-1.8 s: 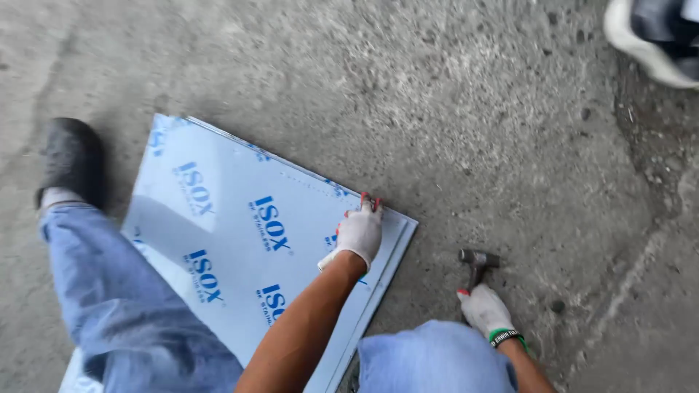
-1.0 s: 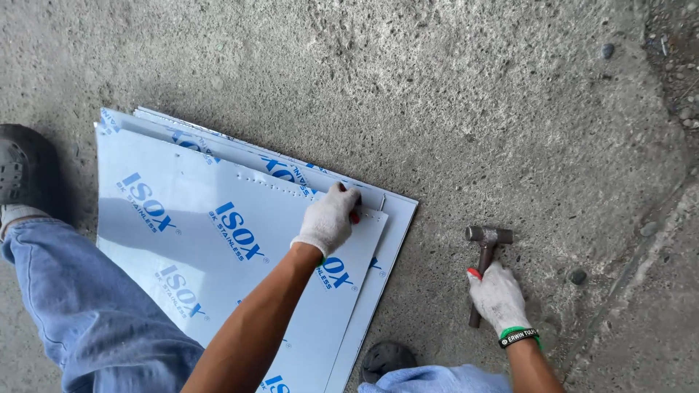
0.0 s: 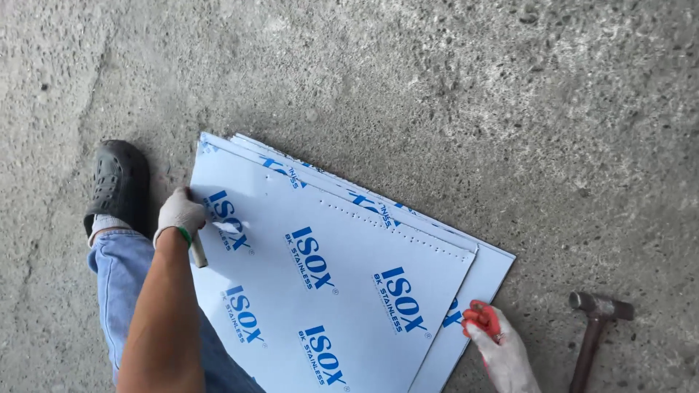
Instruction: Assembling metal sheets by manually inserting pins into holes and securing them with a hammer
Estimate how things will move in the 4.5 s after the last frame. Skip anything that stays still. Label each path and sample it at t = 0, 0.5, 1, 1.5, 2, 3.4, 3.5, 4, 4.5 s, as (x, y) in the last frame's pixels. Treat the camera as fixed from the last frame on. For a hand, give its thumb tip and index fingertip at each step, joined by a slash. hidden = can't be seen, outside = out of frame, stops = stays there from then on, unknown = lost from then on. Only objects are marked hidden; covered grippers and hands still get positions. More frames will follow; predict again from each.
stack of blue ISOX metal sheets: (328, 284) (332, 286) (332, 274) (333, 269) (324, 275) (322, 275) (324, 272) (337, 273) (330, 274)
white-handled punch tool: (198, 251) (219, 262) hidden hidden hidden hidden hidden hidden hidden
left hand: (191, 212)/(188, 199) (223, 215)/(223, 193) (339, 183)/(348, 159) (462, 226)/(466, 226) (461, 224)/(464, 217) (468, 226)/(458, 217) (469, 231)/(458, 216) (464, 223)/(460, 221) (462, 229)/(457, 228)
right hand: (470, 332)/(469, 309) (467, 317)/(497, 299) (467, 347)/(474, 334) (443, 332)/(435, 349) (424, 376)/(421, 384) (434, 335)/(437, 343) (436, 331)/(439, 340) (499, 283)/(508, 280) (474, 261)/(485, 271)

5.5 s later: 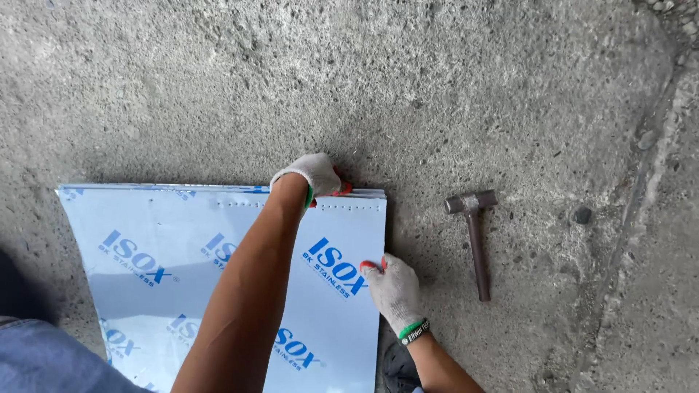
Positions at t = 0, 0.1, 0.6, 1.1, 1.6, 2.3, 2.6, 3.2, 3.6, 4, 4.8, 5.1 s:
small sledge hammer: (475, 231) (475, 231) (475, 231) (477, 227) (430, 230) (443, 248) stops
stack of blue ISOX metal sheets: (224, 295) (224, 292) (223, 294) (222, 301) (223, 292) (232, 287) (234, 284) (236, 293) stops
left hand: (338, 189)/(328, 193) (334, 186)/(333, 189) (343, 186)/(336, 181) (342, 200)/(332, 197) (340, 200)/(328, 193) (330, 228)/(314, 222) (328, 169)/(321, 184) (315, 180)/(310, 187) (319, 183)/(317, 192) (321, 183)/(322, 191) (334, 191)/(329, 200) (334, 191)/(328, 199)
right hand: (363, 264)/(373, 272) (358, 261)/(374, 271) (358, 257)/(373, 271) (457, 246)/(496, 237) (397, 263)/(397, 264) (386, 282)/(410, 251) (348, 261)/(347, 261) (349, 272)/(346, 269) (348, 274)/(347, 265) (347, 271)/(348, 263) (349, 276)/(356, 279) (344, 279)/(349, 282)

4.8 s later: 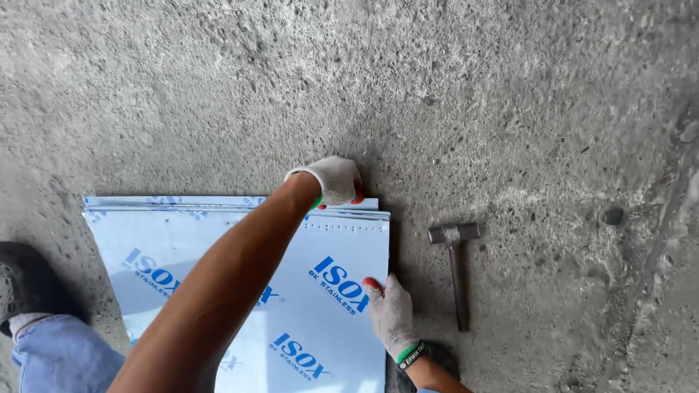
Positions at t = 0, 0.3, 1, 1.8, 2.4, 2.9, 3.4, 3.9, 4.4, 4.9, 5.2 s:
small sledge hammer: (457, 261) (457, 261) (457, 261) (457, 261) (457, 261) (457, 261) (441, 252) (405, 236) (443, 230) hidden hidden
stack of blue ISOX metal sheets: (251, 303) (250, 304) (231, 309) (251, 309) (236, 307) (239, 303) (241, 304) (240, 302) (240, 308) (250, 315) (248, 310)
left hand: (349, 199)/(343, 208) (349, 199)/(343, 207) (348, 203)/(339, 214) (340, 204)/(337, 209) (339, 197)/(338, 208) (337, 199)/(333, 209) (337, 212)/(337, 211) (345, 216)/(343, 207) (342, 209)/(341, 201) (347, 214)/(347, 205) (368, 240)/(373, 235)
right hand: (367, 283)/(375, 287) (362, 287)/(367, 291) (338, 292)/(345, 299) (367, 285)/(374, 288) (348, 282)/(360, 285) (366, 289)/(375, 291) (413, 266)/(413, 262) (382, 254)/(383, 261) (420, 258)/(422, 259) (379, 250)/(379, 233) (364, 245)/(364, 234)

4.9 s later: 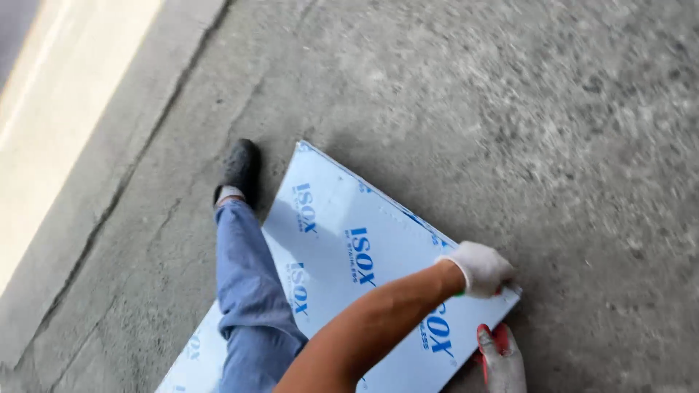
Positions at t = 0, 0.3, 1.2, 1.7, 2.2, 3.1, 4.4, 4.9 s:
small sledge hammer: hidden hidden outside outside (543, 370) (534, 371) (561, 390) (546, 331)
stack of blue ISOX metal sheets: (355, 300) (354, 295) (349, 301) (375, 289) (371, 288) (370, 287) (395, 273) (395, 273)
left hand: (497, 286)/(498, 279) (506, 319)/(508, 318) (498, 310)/(504, 304) (508, 314)/(513, 305) (509, 303)/(514, 298) (507, 299)/(513, 300) (440, 347)/(450, 337) (432, 265)/(463, 262)
right hand: (484, 334)/(491, 320) (471, 319)/(475, 311) (495, 369)/(491, 365) outside (514, 372)/(512, 372) (504, 377)/(503, 377) outside (528, 353)/(544, 344)

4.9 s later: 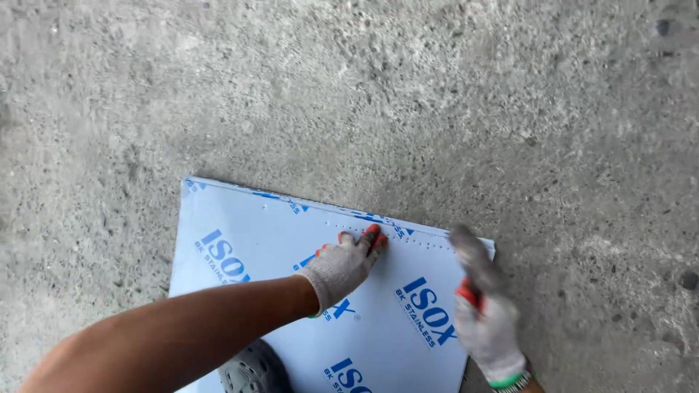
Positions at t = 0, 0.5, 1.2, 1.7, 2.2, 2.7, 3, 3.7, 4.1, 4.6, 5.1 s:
small sledge hammer: (474, 273) (439, 278) (424, 268) (426, 260) (523, 291) (527, 281) (527, 281) (527, 281) (524, 280) (543, 296) (488, 290)
stack of blue ISOX metal sheets: (328, 300) (328, 300) (328, 300) (328, 300) (328, 300) (329, 273) (326, 276) (326, 277) (316, 288) stops
white-handled punch tool: hidden (174, 313) (180, 294) (310, 322) hidden hidden hidden (383, 315) (407, 308) (441, 379) (435, 333)
left hand: (350, 261)/(376, 242) (220, 237)/(199, 210) (224, 221)/(209, 197) (383, 261)/(384, 228) (436, 255)/(446, 224) (438, 262)/(461, 229) (438, 260)/(457, 222) (431, 259)/(446, 231) (435, 246)/(449, 203) outside/(433, 365) (437, 368)/(424, 365)
right hand: (471, 303)/(475, 283) (436, 303)/(447, 291) (426, 284)/(440, 275) (422, 281)/(432, 279) (498, 300)/(491, 306) (471, 285)/(474, 258) (462, 289)/(465, 267) (464, 272)/(465, 254) (469, 291)/(492, 277) (537, 313)/(519, 304) (485, 315)/(497, 307)

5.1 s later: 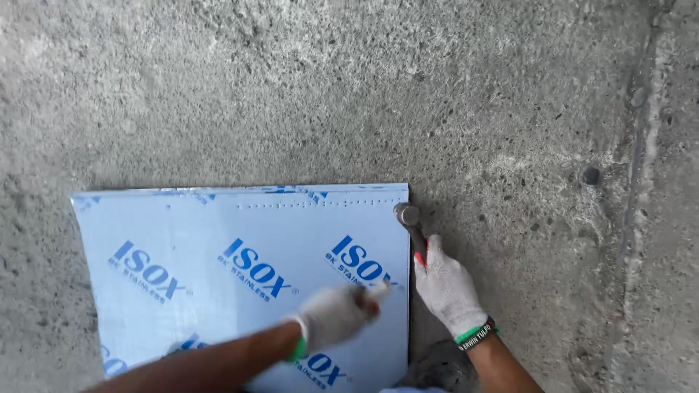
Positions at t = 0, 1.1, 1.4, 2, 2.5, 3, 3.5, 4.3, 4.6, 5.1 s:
small sledge hammer: (417, 237) (411, 256) (467, 219) (466, 231) (483, 227) (462, 232) (434, 231) (539, 266) (516, 185) (474, 200)
white-handled punch tool: (375, 293) (384, 195) (397, 188) (396, 196) (404, 197) (403, 206) (397, 197) (380, 190) (378, 196) (380, 201)
left hand: (382, 324)/(372, 325) (373, 210)/(368, 206) (381, 204)/(371, 201) (388, 217)/(378, 211) (383, 208)/(377, 206) (382, 210)/(375, 206) (372, 209)/(370, 203) (363, 216)/(360, 216) (365, 216)/(360, 215) (365, 229)/(362, 215)
right hand: (419, 261)/(428, 250) (405, 273)/(408, 265) (456, 247)/(443, 247) (462, 271)/(463, 287) (472, 250)/(468, 263) (453, 246)/(450, 260) (427, 249)/(435, 243) (480, 293)/(450, 272) (484, 215)/(471, 217) (458, 239)/(457, 258)

